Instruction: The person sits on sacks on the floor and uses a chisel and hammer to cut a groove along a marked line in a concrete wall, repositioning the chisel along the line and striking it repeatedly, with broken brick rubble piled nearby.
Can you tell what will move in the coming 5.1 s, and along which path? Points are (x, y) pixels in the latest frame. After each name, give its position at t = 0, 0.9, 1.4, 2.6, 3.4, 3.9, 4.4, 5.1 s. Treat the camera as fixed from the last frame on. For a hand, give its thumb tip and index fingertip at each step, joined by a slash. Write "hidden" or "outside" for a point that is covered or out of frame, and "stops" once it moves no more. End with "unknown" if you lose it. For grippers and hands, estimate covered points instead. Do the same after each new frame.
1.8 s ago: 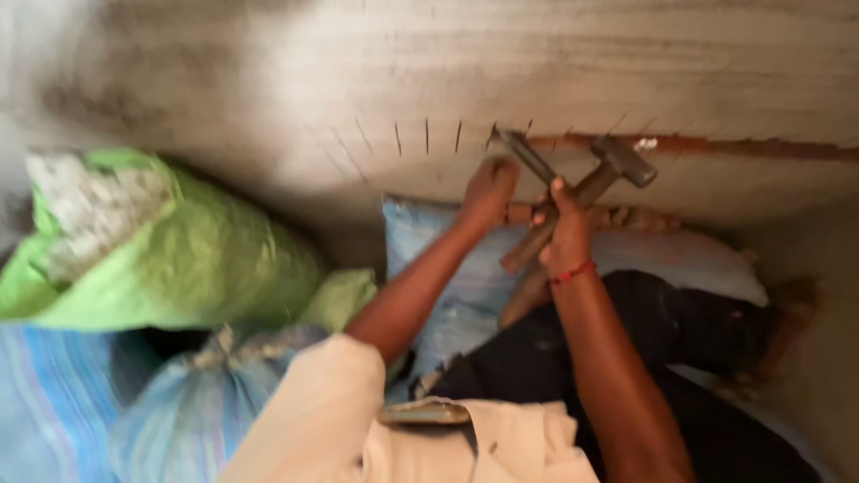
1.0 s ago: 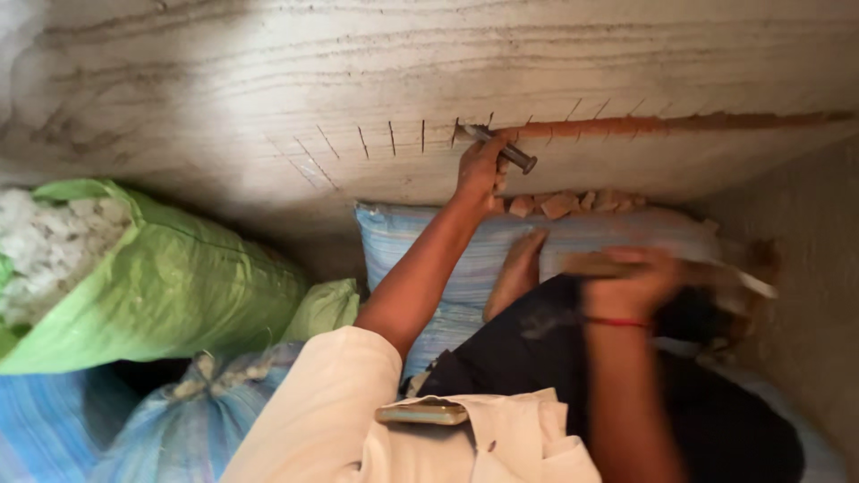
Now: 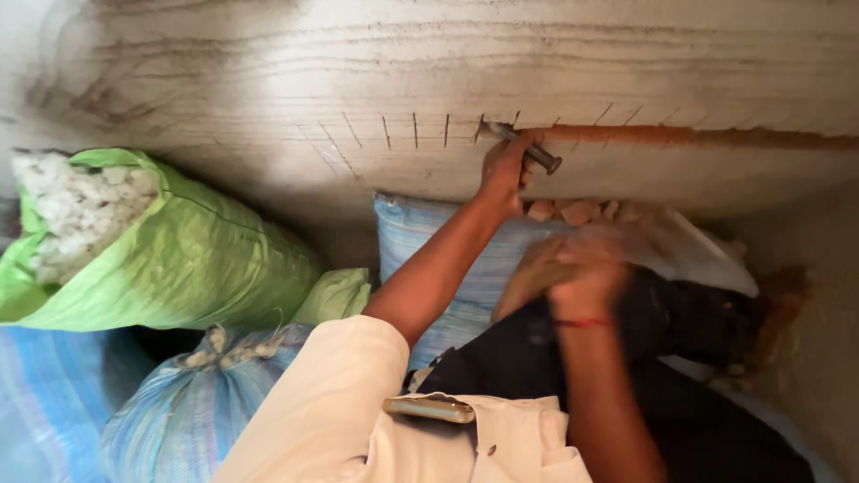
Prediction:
hammer with wooden handle: (617, 255) (666, 301) (672, 311) (690, 282) (562, 233) (548, 237) (563, 225) (725, 296)
left hand: (529, 134)/(530, 147) (512, 142)/(517, 155) (512, 140)/(516, 156) (518, 140)/(521, 154) stops
right hand: (615, 232)/(608, 233) (665, 280)/(654, 294) (675, 287)/(668, 306) (703, 253)/(693, 272) (542, 229)/(541, 237) (531, 230)/(535, 242) (544, 225)/(541, 219) (718, 271)/(716, 293)

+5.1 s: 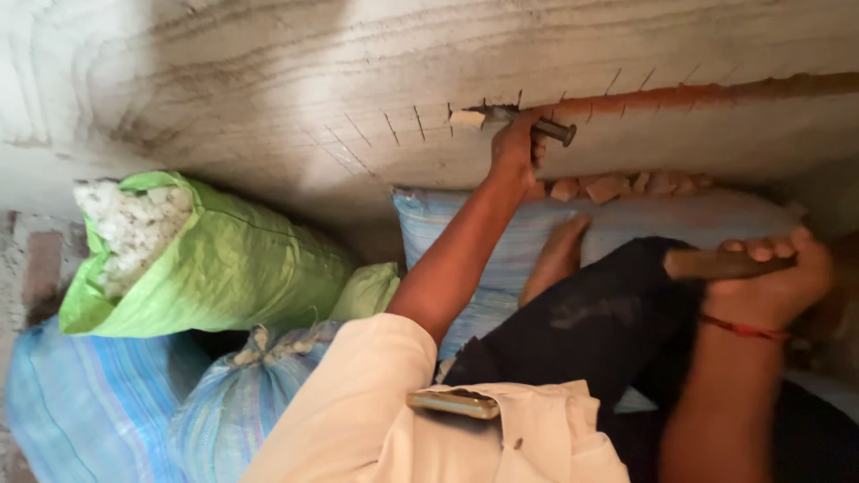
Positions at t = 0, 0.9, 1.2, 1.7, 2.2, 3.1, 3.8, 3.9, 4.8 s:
hammer with wooden handle: (778, 260) (767, 340) (750, 339) (741, 362) (732, 358) (688, 361) (674, 362) stops
steel chisel: (533, 123) (486, 200) (435, 254) (471, 253) (499, 251) (505, 251) (491, 216) (504, 204) (503, 155)
left hand: (537, 112)/(541, 127) (482, 187)/(480, 203) (441, 244)/(439, 259) (488, 244)/(479, 262) (514, 248)/(495, 269) (510, 271)/(516, 258) (489, 227)/(500, 221) (495, 219)/(512, 206) (512, 178)/(515, 163)
right hand: (768, 232)/(767, 258) (771, 321)/(770, 335) (745, 315)/(744, 331) (746, 339)/(747, 352) (740, 335)/(743, 342) (707, 334)/(712, 351) (699, 333)/(704, 356) stops

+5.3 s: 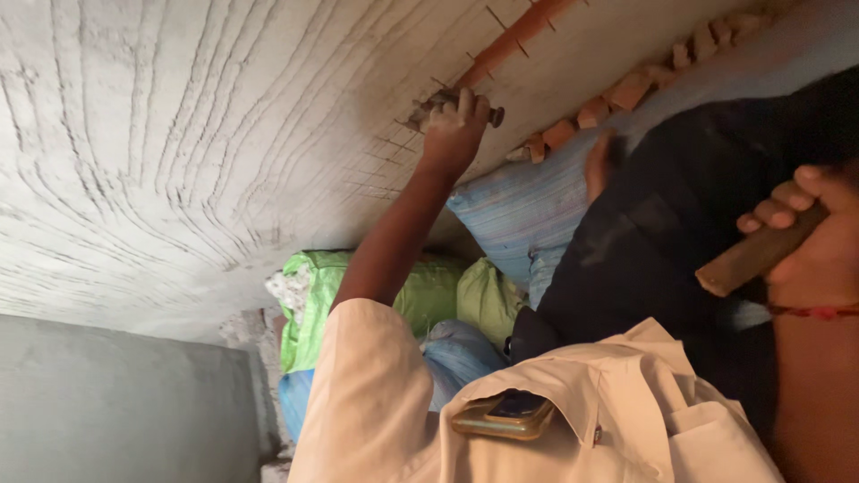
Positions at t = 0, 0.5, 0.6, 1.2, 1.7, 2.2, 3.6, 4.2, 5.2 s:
hammer with wooden handle: (785, 237) (697, 156) (678, 149) (551, 171) (543, 146) (642, 130) (546, 91) (550, 84) (548, 157)
steel chisel: (467, 110) (473, 106) (475, 103) (478, 94) (478, 93) (472, 96) (476, 87) (487, 84) (485, 80)
left hand: (476, 115)/(476, 103) (479, 109)/(480, 91) (480, 109)/(479, 87) (489, 104)/(477, 70) (486, 102)/(481, 67) (478, 94)/(472, 70) (479, 94)/(476, 75) (471, 74)/(481, 91) (470, 72)/(480, 85)
right hand: (802, 184)/(817, 208) (683, 137)/(694, 157) (658, 124)/(666, 150) (555, 147)/(558, 155) (536, 149)/(547, 151) (624, 115)/(631, 129) (523, 75)/(525, 82) (527, 79)/(530, 87) (537, 149)/(551, 161)

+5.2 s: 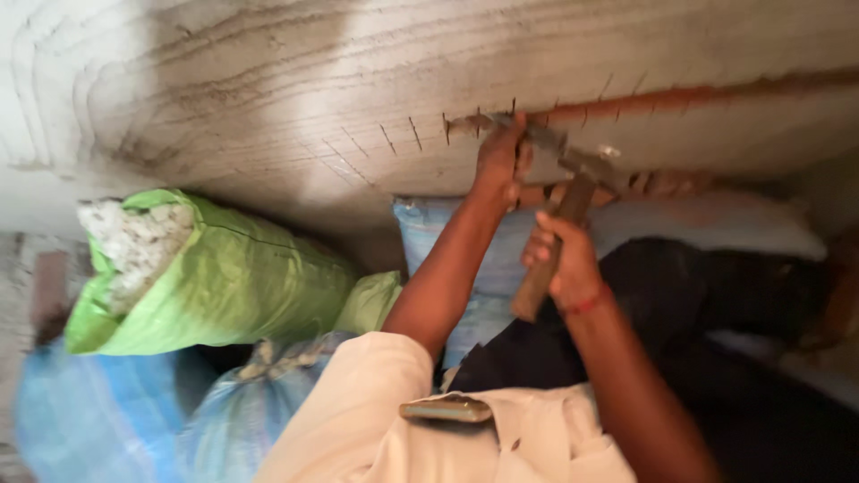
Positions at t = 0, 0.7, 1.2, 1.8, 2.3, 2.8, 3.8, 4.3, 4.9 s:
hammer with wooden handle: (561, 231) (624, 237) (642, 267) (670, 250) (709, 254) (719, 261) (643, 294) (637, 295) (624, 293)
steel chisel: (529, 130) (523, 139) (519, 138) (525, 130) (521, 132) (515, 136) (495, 145) (492, 154) (487, 156)
left hand: (521, 116)/(520, 131) (516, 123)/(517, 141) (511, 120)/(509, 139) (515, 115)/(520, 130) (514, 115)/(513, 133) (510, 121)/(511, 137) (489, 128)/(491, 144) (494, 135)/(496, 151) (490, 136)/(491, 155)
right hand: (553, 219)/(563, 236) (598, 229)/(602, 229) (638, 248)/(643, 252) (663, 214)/(661, 241) (713, 219)/(702, 241) (708, 233)/(708, 257) (628, 273)/(630, 278) (621, 275)/(625, 282) (614, 270)/(616, 282)

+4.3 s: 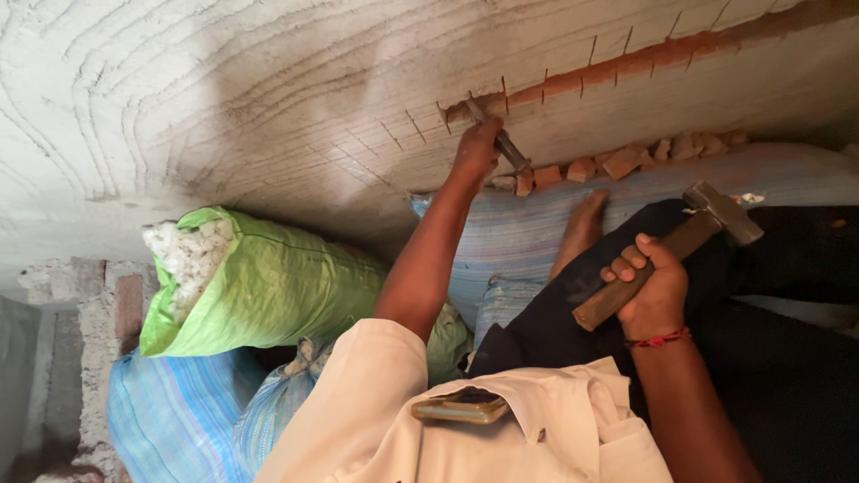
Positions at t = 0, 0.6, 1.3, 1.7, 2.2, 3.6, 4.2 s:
hammer with wooden handle: (660, 259) (646, 257) (642, 234) (560, 233) (626, 218) (715, 244) (538, 223)
steel chisel: (498, 136) (493, 138) (509, 131) (515, 122) (516, 123) (518, 121) (511, 119)
left hand: (498, 116)/(502, 132) (494, 118)/(498, 137) (502, 106)/(508, 125) (504, 96)/(515, 110) (495, 93)/(508, 103) (501, 88)/(518, 115) (502, 84)/(505, 96)
right hand: (642, 240)/(646, 246) (633, 235)/(637, 248) (634, 207)/(632, 227) (552, 212)/(555, 214) (619, 182)/(617, 200) (693, 201)/(685, 208) (529, 206)/(530, 216)

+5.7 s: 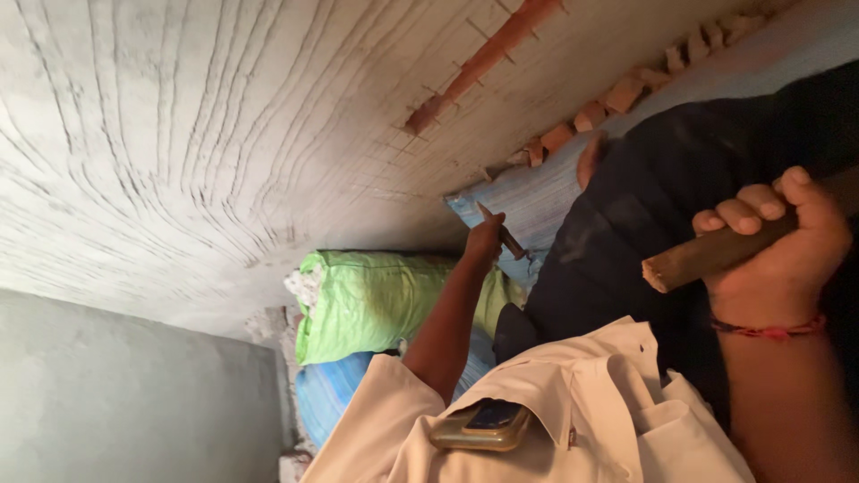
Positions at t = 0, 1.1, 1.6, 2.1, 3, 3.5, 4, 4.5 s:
hammer with wooden handle: (765, 231) (778, 235) (828, 204) outside (569, 184) (542, 178) (526, 155) (584, 152)
steel chisel: (501, 231) (438, 159) (452, 146) (534, 73) (508, 164) (488, 156) (478, 138) (463, 111)
left hand: (502, 209)/(505, 228) (429, 143)/(447, 145) (427, 116)/(452, 123) (534, 60)/(549, 78) (512, 142)/(529, 140) (485, 143)/(500, 139) (489, 133)/(506, 138) (467, 107)/(477, 116)
right hand: (792, 185)/(790, 211) (818, 189)/(814, 214) (830, 171)/(829, 201) (845, 160)/(843, 181) (534, 185)/(545, 169) (515, 176)/(523, 168) (497, 140)/(507, 135) (560, 131)/(564, 139)

